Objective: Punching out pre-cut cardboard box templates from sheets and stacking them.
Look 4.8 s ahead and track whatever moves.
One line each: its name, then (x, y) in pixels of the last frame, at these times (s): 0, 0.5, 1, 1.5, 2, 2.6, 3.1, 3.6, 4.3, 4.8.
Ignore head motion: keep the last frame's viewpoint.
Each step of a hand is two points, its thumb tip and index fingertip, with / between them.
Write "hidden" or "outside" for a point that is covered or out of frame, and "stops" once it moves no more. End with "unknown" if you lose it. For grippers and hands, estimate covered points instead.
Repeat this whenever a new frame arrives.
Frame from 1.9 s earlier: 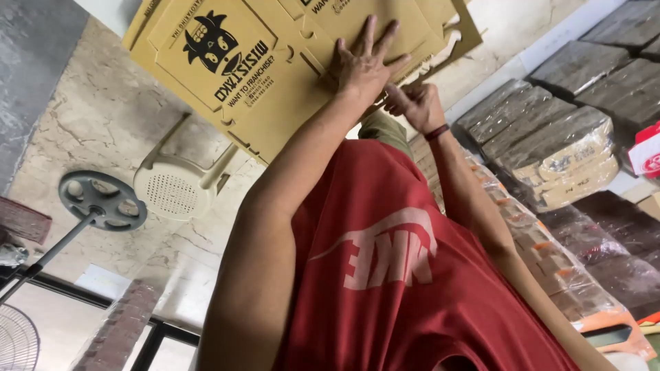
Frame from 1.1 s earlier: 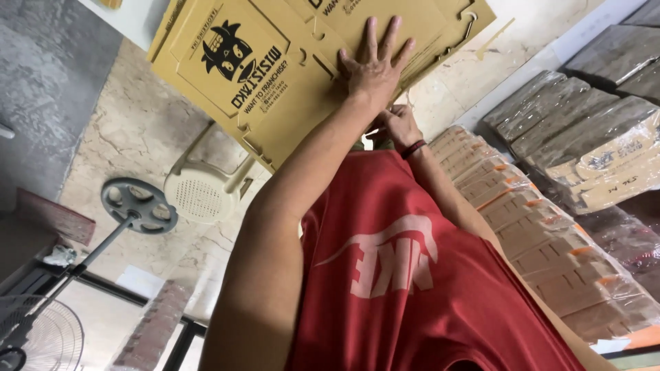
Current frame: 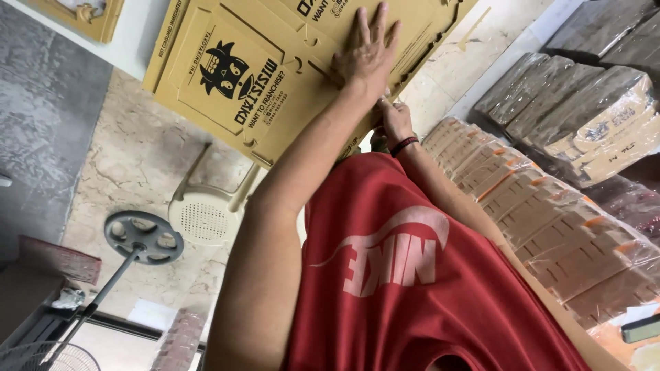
die-cut cardboard sheet frame: (309, 60) (311, 64) (309, 50) (309, 16) (312, 10) (299, 26) (280, 41) (276, 52) (263, 42) (289, 17)
printed cardboard box template: (361, 23) (353, 27) outside outside outside outside outside outside outside outside
printed cardboard box template: (258, 101) (253, 99) (266, 95) (270, 96) (272, 97) (265, 94) (251, 101) stops
left hand: (354, 61)/(400, 19) (375, 54)/(396, 23) (354, 51)/(383, 41) outside outside outside outside outside outside outside
right hand: (379, 96)/(377, 114) (374, 99)/(376, 123) (431, 41)/(423, 64) outside outside outside outside outside/(420, 0) outside outside

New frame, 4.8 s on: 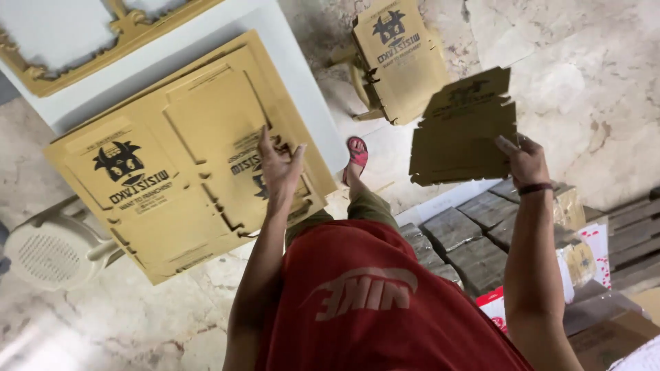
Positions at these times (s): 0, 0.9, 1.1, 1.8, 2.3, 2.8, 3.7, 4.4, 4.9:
die-cut cardboard sheet frame: (191, 170) (227, 124) (225, 130) (202, 156) (200, 172) (190, 179) (209, 190) (208, 206) (217, 197)
printed cardboard box template: (464, 129) (410, 67) (405, 65) (402, 81) (402, 81) (402, 81) (402, 81) hidden hidden
printed cardboard box template: (142, 198) (142, 198) (142, 198) (142, 198) (142, 198) (142, 198) (149, 203) (155, 214) (164, 204)
left hand: (303, 143)/(261, 124) (304, 142)/(281, 119) (300, 144)/(277, 122) (290, 154)/(264, 137) (303, 215)/(302, 191) (260, 219)/(259, 211) (161, 273)/(159, 267) (230, 220)/(180, 192) (222, 216)/(189, 189)
right hand: (497, 140)/(499, 136) (447, 79)/(452, 81) (444, 75)/(453, 80) (409, 100)/(420, 86) (312, 188)/(310, 186) (314, 186)/(309, 183) (224, 240)/(229, 247) (209, 249)/(222, 251) (225, 243)/(234, 238)

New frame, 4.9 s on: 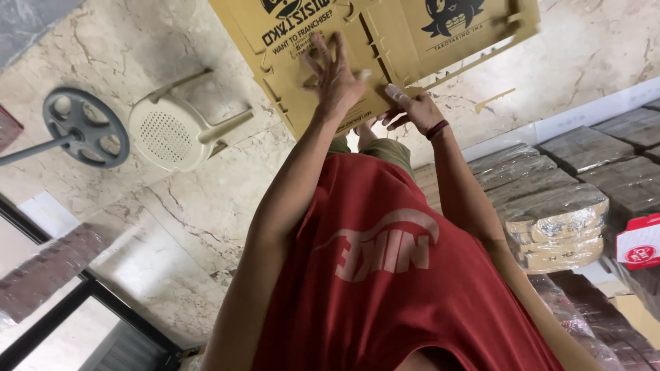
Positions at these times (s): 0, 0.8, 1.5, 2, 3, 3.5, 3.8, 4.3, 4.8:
die-cut cardboard sheet frame: (371, 36) (370, 40) (358, 24) (368, 39) (317, 65) (318, 55) (313, 56) (322, 33) (322, 28)
printed cardboard box template: (309, 43) (309, 46) (303, 40) (306, 43) (298, 58) (301, 51) (298, 52) (302, 46) (301, 44)
left hand: (365, 72)/(333, 30) (356, 81)/(355, 38) (371, 105)/(354, 42) (331, 93)/(360, 57) (311, 112)/(352, 97) (313, 132)/(352, 97) (311, 109)/(355, 100) (310, 113)/(355, 105) (312, 116)/(354, 105)
right hand: (387, 89)/(382, 96) (393, 82)/(385, 99) (382, 91)/(377, 99) (359, 122)/(354, 129) (305, 140)/(299, 151) (314, 138)/(302, 149) (319, 133)/(316, 154) (323, 122)/(314, 144) (321, 128)/(307, 139)

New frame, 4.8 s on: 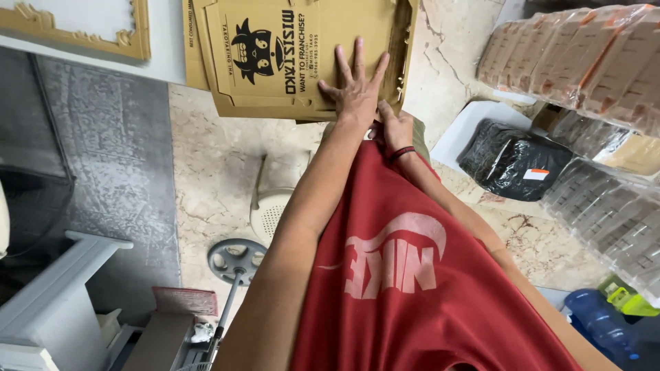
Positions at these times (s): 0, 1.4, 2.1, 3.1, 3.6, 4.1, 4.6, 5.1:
die-cut cardboard sheet frame: (309, 31) outside outside outside outside outside outside outside
printed cardboard box template: (307, 60) (300, 53) (317, 60) (308, 48) (307, 56) (308, 50) (313, 50) (321, 51)
left hand: (364, 101)/(387, 55) outside outside (336, 110)/(304, 101) (327, 109)/(291, 90) (328, 100)/(284, 123) (379, 106)/(354, 129) (380, 128)/(363, 128)
right hand: (381, 101)/(379, 120) (466, 80)/(470, 65) outside outside outside outside outside outside

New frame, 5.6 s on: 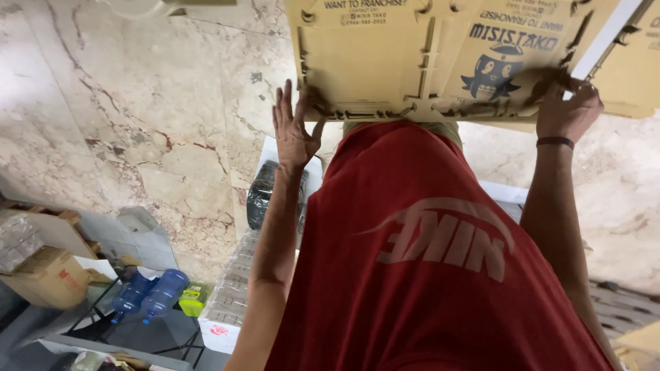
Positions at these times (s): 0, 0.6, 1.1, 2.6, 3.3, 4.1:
die-cut cardboard sheet frame: (433, 41) (430, 53) (431, 57) (436, 12) (426, 22) (432, 44)
printed cardboard box template: (363, 41) (363, 53) (360, 55) (365, 11) (361, 23) (363, 46)
left hand: (324, 118)/(305, 85) (329, 120)/(329, 120) (323, 121)/(325, 116) (300, 48)/outside (282, 40)/outside (293, 42)/outside
right hand: (561, 87)/(559, 80) (557, 83)/(559, 85) (559, 80)/(560, 84) (580, 21)/outside outside (586, 31)/(597, 16)

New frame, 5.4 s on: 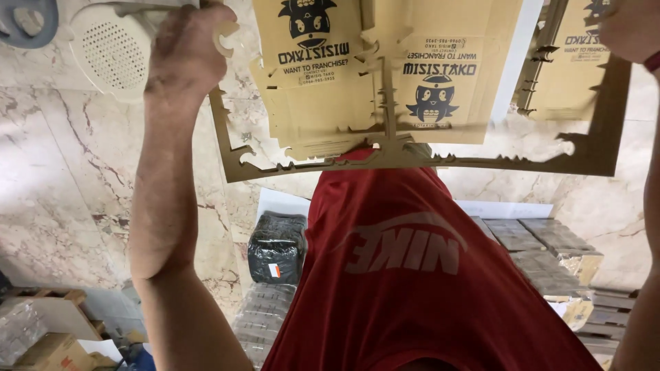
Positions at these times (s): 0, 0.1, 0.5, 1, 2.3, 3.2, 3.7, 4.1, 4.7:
die-cut cardboard sheet frame: (390, 52) (397, 45) (394, 56) (391, 66) outside outside outside outside outside
printed cardboard box template: (318, 70) (318, 70) (318, 70) (318, 70) (318, 70) (318, 70) (318, 70) (318, 70) (304, 82)
left hand: (204, 56)/(232, 20) (215, 60)/(246, 23) (278, 62)/(294, 41) (276, 68)/(292, 33) outside outside outside (265, 16)/outside (283, 140)/(254, 121)

